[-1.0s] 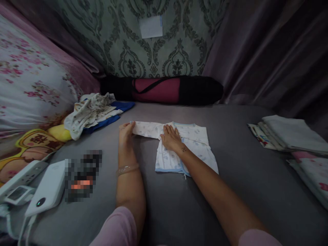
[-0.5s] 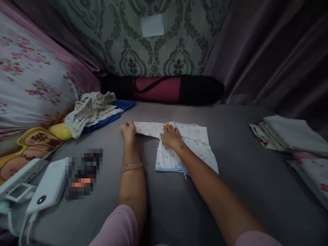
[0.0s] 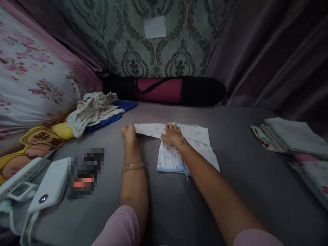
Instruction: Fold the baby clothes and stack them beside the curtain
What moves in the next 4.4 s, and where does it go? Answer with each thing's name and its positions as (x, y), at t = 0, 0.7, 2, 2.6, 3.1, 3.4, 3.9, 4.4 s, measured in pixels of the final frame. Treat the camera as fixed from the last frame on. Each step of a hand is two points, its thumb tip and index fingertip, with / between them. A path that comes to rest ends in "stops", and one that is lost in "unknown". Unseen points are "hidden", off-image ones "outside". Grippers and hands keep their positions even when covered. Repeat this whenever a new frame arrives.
left hand: (133, 124)/(133, 125) (166, 116)/(165, 118) (168, 130)/(170, 124) (167, 131)/(169, 125) (181, 128)/(177, 124) (181, 133)/(177, 127) (172, 135)/(168, 126) (169, 130)/(167, 126)
right hand: (162, 134)/(167, 125) (187, 127)/(182, 127) (194, 132)/(191, 130) (198, 137)/(195, 135) (177, 139)/(176, 129) (183, 136)/(184, 128) (192, 136)/(197, 129) (197, 134)/(201, 127)

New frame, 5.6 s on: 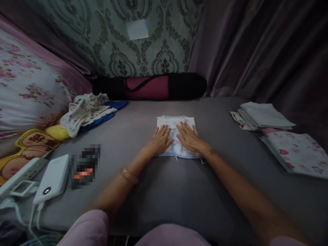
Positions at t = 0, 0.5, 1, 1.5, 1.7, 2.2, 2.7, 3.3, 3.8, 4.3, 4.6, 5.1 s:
white baby shirt with blue trim: (176, 137) (177, 137) (176, 136) (177, 137) (177, 136) (178, 136) (178, 136) (179, 146) (179, 135) stops
left hand: (173, 140)/(170, 128) (174, 150)/(172, 137) (162, 158)/(164, 145) (158, 156)/(159, 156) (158, 157)/(158, 157) (159, 150)/(160, 151) (158, 149)/(163, 148) (155, 162)/(159, 163) (159, 126)/(159, 125) (159, 124)/(156, 123) (157, 124)/(158, 124) (157, 123)/(154, 123)
right hand: (178, 135)/(177, 126) (177, 150)/(173, 139) (187, 156)/(183, 145) (200, 160)/(192, 154) (207, 159)/(195, 156) (207, 159)/(195, 148) (204, 151)/(195, 147) (216, 165)/(206, 162) (201, 127)/(196, 125) (197, 128)/(197, 123) (198, 125)/(196, 121) (203, 125)/(199, 123)

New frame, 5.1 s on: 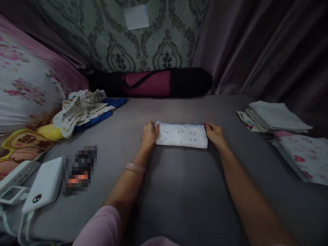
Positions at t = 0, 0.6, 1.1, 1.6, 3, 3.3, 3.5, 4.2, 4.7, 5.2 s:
left hand: (158, 124)/(154, 124) (176, 138)/(174, 130) (177, 138)/(166, 127) (171, 133)/(164, 126) unknown
right hand: (207, 126)/(203, 124) (178, 140)/(175, 131) (184, 137)/(184, 128) (196, 131)/(197, 126) (172, 136)/(173, 128) (159, 133)/(160, 124) (155, 135)/(156, 127) (178, 136)/(178, 128) (189, 133)/(191, 126) (196, 132)/(202, 132)

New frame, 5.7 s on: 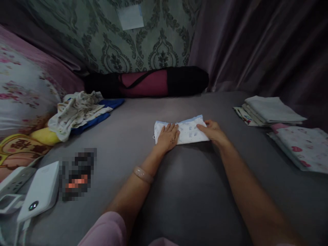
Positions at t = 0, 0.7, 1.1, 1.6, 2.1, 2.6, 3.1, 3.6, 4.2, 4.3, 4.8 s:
white baby shirt with blue trim: (182, 131) (172, 130) (170, 130) (165, 131) (164, 131) (165, 132) (167, 132) (166, 133) (169, 132) (168, 130) (156, 127)
left hand: (179, 132)/(178, 126) (178, 136)/(178, 126) (168, 127)/(171, 124) (156, 121)/(158, 127) (160, 127)/(158, 125) (150, 122)/(150, 123) (148, 124)/(150, 126) (161, 129)/(155, 133) (168, 128)/(164, 128) (167, 126)/(166, 126) (159, 125)/(157, 126)
right hand: (197, 126)/(199, 124) (176, 121)/(175, 117) (170, 122)/(169, 120) (158, 131)/(159, 129) (161, 123)/(160, 120) (159, 130)/(162, 123) (153, 136)/(154, 125) (186, 116)/(181, 115) (196, 120)/(193, 119) (197, 120)/(194, 119) (195, 122)/(193, 121)

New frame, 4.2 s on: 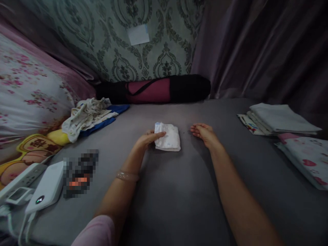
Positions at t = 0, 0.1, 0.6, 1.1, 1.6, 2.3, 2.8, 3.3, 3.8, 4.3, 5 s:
white baby shirt with blue trim: (168, 137) (167, 135) (155, 132) (170, 140) (170, 139) (169, 140) (170, 141) (170, 141) (170, 141) (169, 141) (184, 142)
left hand: (166, 134)/(164, 133) (166, 132)/(165, 131) (157, 130)/(156, 131) (179, 133)/(172, 130) (190, 142)/(182, 132) (191, 144)/(184, 133) (178, 132)/(172, 124) (167, 130)/(163, 126) (165, 130)/(159, 128) (168, 134)/(167, 136) (172, 134)/(175, 130)
right hand: (196, 127)/(193, 125) (197, 126)/(194, 125) (194, 128)/(192, 127) (195, 128)/(192, 127) (195, 129)/(192, 128) (194, 129)/(191, 128) (194, 129)/(191, 129) (194, 129)/(191, 129) (186, 131)/(186, 136) (172, 136)/(179, 138) (190, 141)/(192, 138)

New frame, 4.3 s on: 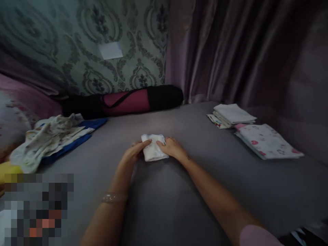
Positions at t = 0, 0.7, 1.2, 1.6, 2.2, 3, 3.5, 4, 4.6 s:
white baby shirt with blue trim: (154, 148) (168, 146) (250, 125) (244, 119) (237, 109) hidden hidden hidden hidden
left hand: (152, 141)/(151, 143) (156, 140)/(158, 136) (156, 144)/(157, 142) (156, 143)/(156, 142) (158, 144)/(157, 143) (158, 143)/(158, 142) (157, 143)/(155, 142) (151, 146)/(153, 144) (51, 147)/(48, 143)
right hand: (156, 142)/(163, 143) (173, 143)/(174, 140) (259, 127)/(258, 125) unknown

